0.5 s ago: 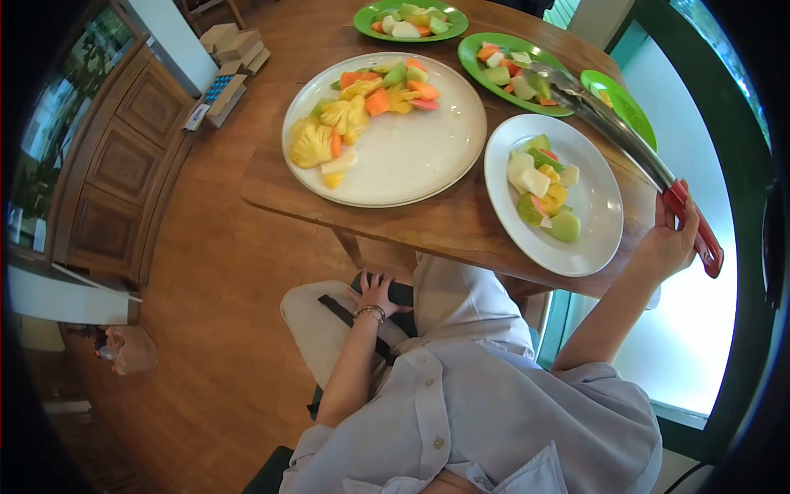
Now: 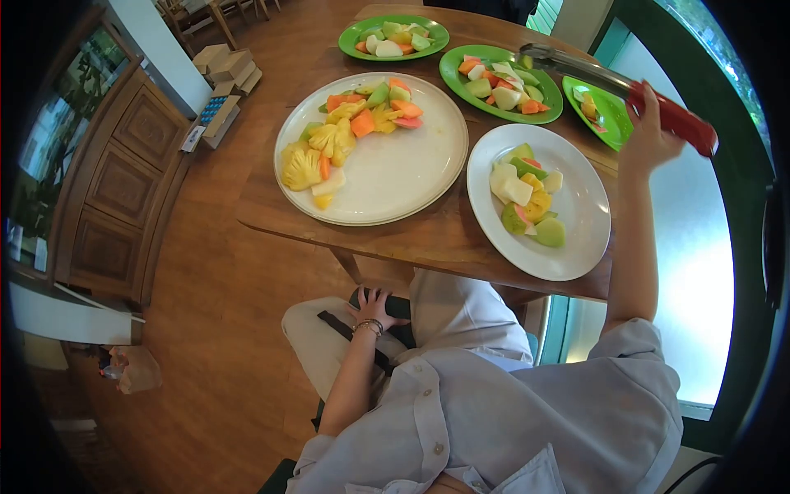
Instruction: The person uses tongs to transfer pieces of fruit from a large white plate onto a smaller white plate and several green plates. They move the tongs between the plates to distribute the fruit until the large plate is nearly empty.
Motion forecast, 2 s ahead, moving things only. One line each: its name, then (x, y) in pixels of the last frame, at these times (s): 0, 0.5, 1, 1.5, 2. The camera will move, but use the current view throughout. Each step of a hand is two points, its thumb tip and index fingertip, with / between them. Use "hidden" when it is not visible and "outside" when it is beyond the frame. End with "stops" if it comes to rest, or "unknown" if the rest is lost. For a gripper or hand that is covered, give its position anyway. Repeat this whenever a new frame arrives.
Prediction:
metal tongs with red handles: (621, 88) (582, 43) (556, 10) outside (312, 23)
right hand: (645, 85)/(660, 96) (594, 30)/(618, 36) (623, 2)/outside outside outside

